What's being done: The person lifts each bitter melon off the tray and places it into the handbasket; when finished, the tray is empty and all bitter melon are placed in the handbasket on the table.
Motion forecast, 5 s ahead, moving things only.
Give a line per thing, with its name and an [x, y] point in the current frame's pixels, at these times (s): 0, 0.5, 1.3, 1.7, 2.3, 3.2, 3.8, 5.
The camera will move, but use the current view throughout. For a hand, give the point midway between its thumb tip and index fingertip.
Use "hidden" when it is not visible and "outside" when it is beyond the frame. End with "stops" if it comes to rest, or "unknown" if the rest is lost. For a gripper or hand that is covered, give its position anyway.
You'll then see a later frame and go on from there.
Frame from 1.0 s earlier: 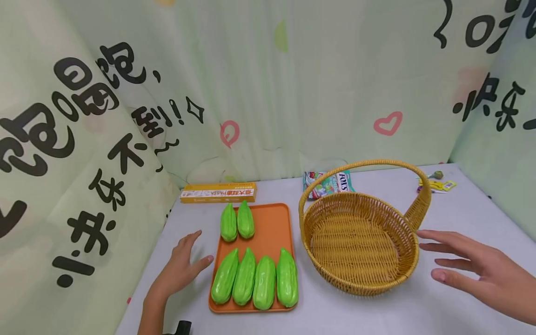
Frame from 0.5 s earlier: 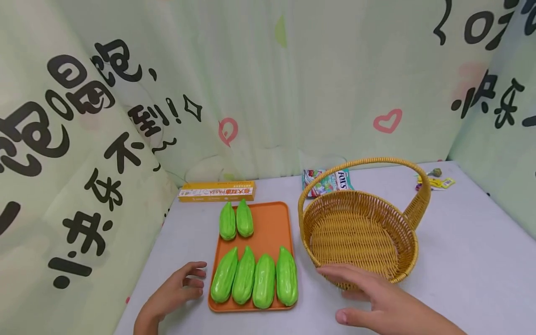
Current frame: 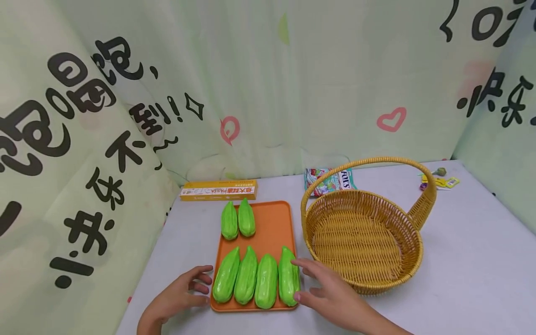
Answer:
green bitter melon: [288, 277] [289, 278] [287, 279] [286, 280] [294, 282] [339, 233] [330, 239] [331, 241]
right hand: [299, 274] [291, 267] [289, 269] [289, 270] [300, 273] [344, 224] [333, 232] [338, 224]

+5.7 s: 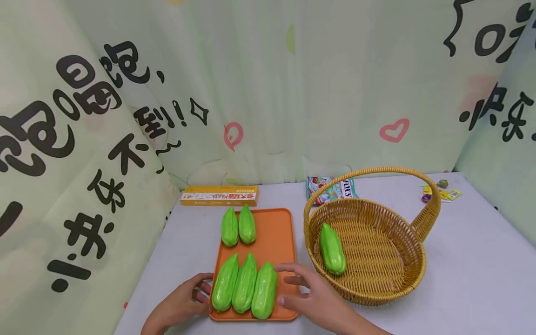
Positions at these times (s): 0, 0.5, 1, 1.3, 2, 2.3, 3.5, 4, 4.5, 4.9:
green bitter melon: [265, 291] [264, 291] [264, 291] [264, 291] [264, 291] [266, 292] [361, 246] [357, 248] [356, 250] [354, 252]
right hand: [284, 275] [273, 275] [268, 278] [269, 279] [270, 278] [271, 277] [366, 234] [360, 236] [357, 239] [355, 240]

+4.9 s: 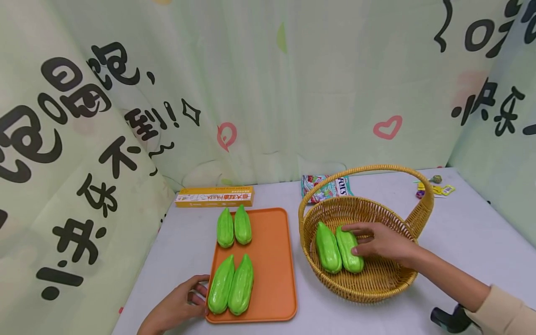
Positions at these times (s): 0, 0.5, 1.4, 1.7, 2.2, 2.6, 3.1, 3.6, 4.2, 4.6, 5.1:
green bitter melon: [241, 286] [241, 286] [241, 286] [241, 286] [241, 286] [241, 285] [241, 286] [241, 286] [250, 286] [290, 278] [357, 243]
right hand: [351, 238] [351, 238] [344, 235] [309, 259] [258, 265] [249, 269] [247, 272] [247, 273] [257, 270] [299, 263] [364, 231]

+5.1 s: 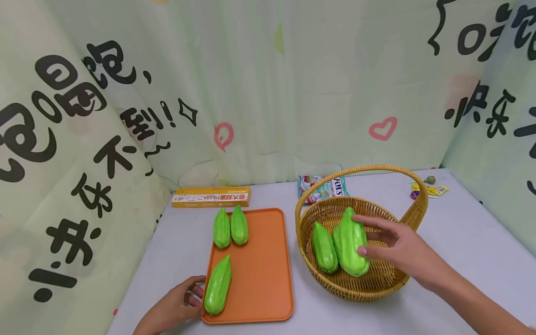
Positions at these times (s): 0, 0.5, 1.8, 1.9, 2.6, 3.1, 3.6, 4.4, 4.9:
green bitter melon: [353, 243] [370, 239] [367, 247] [367, 247] [369, 247] [370, 248] [364, 244] stops
right hand: [360, 230] [371, 227] [365, 237] [365, 237] [365, 237] [365, 236] [335, 236] [234, 268] [221, 273]

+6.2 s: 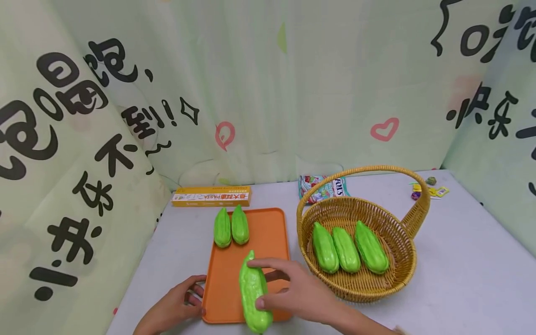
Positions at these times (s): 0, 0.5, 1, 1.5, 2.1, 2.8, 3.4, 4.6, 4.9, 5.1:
green bitter melon: [255, 294] [332, 265] [344, 243] [339, 243] [339, 244] stops
right hand: [260, 278] [337, 252] [346, 230] [341, 232] [340, 232] [339, 231] [318, 236] [244, 215] stops

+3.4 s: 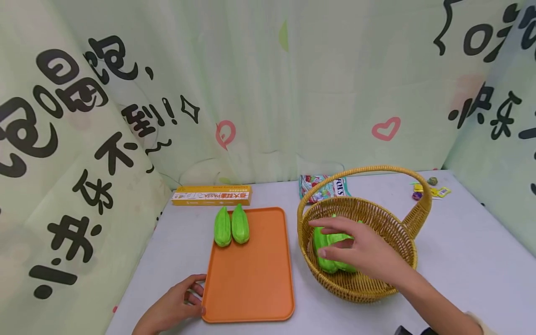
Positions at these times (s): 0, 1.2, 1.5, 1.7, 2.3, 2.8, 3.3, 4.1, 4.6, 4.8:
green bitter melon: [240, 225] [240, 225] [239, 226] [239, 226] [238, 227] [238, 228] [239, 228] [237, 226] [304, 261] [333, 257]
right hand: [319, 236] [244, 215] [244, 216] [244, 216] [244, 217] [243, 217] [244, 216] [242, 214] [308, 247] [337, 243]

